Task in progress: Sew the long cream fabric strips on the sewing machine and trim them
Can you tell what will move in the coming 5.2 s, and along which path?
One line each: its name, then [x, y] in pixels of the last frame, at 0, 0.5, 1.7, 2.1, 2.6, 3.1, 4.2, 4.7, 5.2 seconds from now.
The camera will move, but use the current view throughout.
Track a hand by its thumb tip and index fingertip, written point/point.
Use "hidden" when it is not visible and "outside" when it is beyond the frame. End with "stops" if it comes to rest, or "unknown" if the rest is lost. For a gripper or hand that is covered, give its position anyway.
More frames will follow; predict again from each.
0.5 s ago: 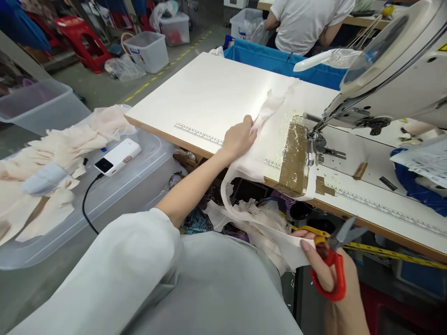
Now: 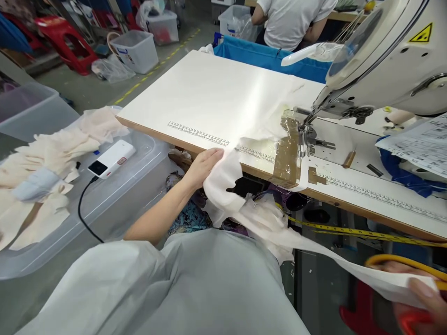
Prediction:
red and yellow scissors: hidden hidden [253, 225] [251, 223] [263, 234] [265, 232] [256, 225] [252, 223] [256, 219]
long cream fabric strip: [269, 226] [263, 245] [232, 216] [230, 216] hidden hidden hidden hidden hidden
long cream fabric strip: [269, 121] [258, 148] [259, 153] [259, 155] [262, 152] [239, 137] stops
left hand: [228, 152]/[228, 160] [224, 202]/[221, 205] [228, 202]/[226, 211] [230, 204]/[225, 214] [233, 180]/[232, 183] [225, 207]/[228, 211] [232, 198]/[227, 209] [232, 199]/[227, 211] [244, 191]/[237, 200]

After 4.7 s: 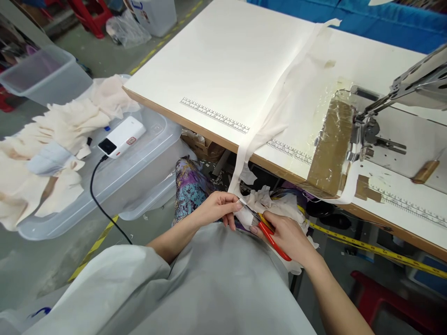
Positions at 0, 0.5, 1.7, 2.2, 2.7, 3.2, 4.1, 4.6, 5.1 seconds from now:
red and yellow scissors: [267, 230] [273, 228] hidden [275, 234] [264, 227] [262, 224] [279, 237] [273, 234] [268, 230]
long cream fabric strip: [267, 126] [267, 125] [269, 243] [260, 240] [249, 235] [247, 230] hidden hidden hidden
long cream fabric strip: hidden hidden [271, 132] [274, 135] [275, 137] [276, 138] [259, 124] [263, 121] [263, 123]
left hand: [248, 204]/[239, 213] [266, 198]/[254, 203] [232, 197]/[226, 199] [238, 207]/[233, 211] [237, 202]/[231, 209] [236, 202]/[231, 209] [221, 176]/[221, 180] [244, 209]/[237, 212] [243, 202]/[239, 210]

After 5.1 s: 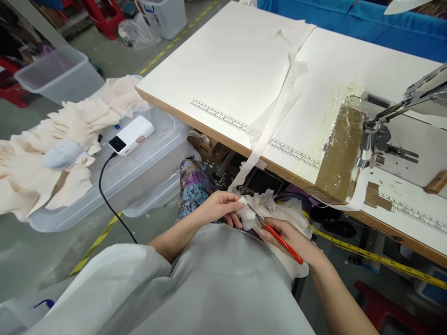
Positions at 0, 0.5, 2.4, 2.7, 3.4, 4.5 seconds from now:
red and yellow scissors: [274, 234] [271, 231] hidden [303, 268] [269, 225] [275, 232]
long cream fabric strip: [272, 126] [272, 123] [291, 260] [272, 243] [269, 242] [261, 231]
left hand: [251, 204]/[244, 211] [248, 204]/[243, 211] [244, 194]/[238, 198] [248, 205]/[242, 208] [243, 202]/[236, 208] [237, 185]/[236, 177]

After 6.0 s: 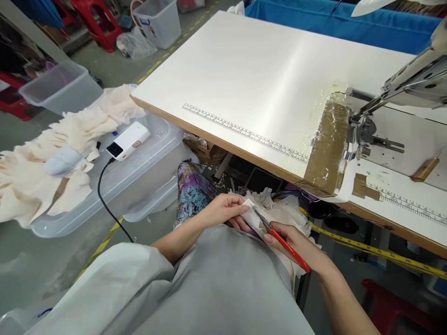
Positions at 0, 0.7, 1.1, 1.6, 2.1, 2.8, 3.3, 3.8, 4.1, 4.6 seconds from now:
red and yellow scissors: [279, 238] [275, 235] [273, 231] [313, 264] [366, 308] [285, 232] [287, 238] [281, 232] [279, 231] [277, 230]
long cream fabric strip: [251, 216] [249, 212] [249, 212] [335, 233] [250, 209] [264, 212] [253, 209] stops
left hand: [256, 207]/[250, 213] [253, 204]/[246, 212] [255, 205]/[246, 213] [234, 195]/[232, 200] [235, 179]/[240, 187] [267, 216]/[258, 217] [258, 204]/[251, 211] [257, 202]/[248, 210] [256, 201]/[248, 209] [256, 205]/[246, 212]
right hand: [261, 237]/[278, 242] [257, 229]/[281, 237] [256, 225]/[278, 233] unknown

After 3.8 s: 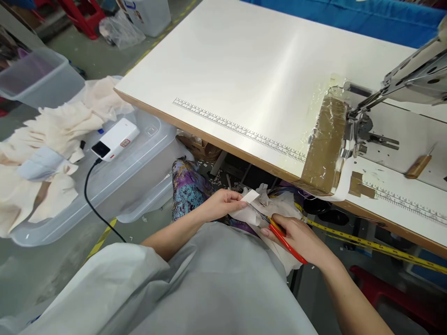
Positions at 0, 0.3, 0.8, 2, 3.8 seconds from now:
red and yellow scissors: [278, 232] [276, 231] [274, 230] outside [390, 137]
long cream fabric strip: [248, 208] [247, 208] [248, 210] [229, 212] outside
left hand: [254, 204]/[245, 211] [252, 203]/[244, 209] [253, 207]/[243, 212] [225, 193]/[223, 197] [226, 66]/[218, 80]
right hand: [259, 227]/[283, 234] [260, 226]/[284, 234] [260, 224]/[279, 232] [426, 187]/outside outside

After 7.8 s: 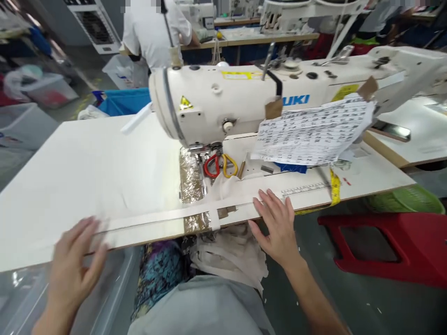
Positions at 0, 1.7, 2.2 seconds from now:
long cream fabric strip: [192, 209] [179, 220] [179, 220]
yellow measuring tape: [335, 189] hidden [314, 227]

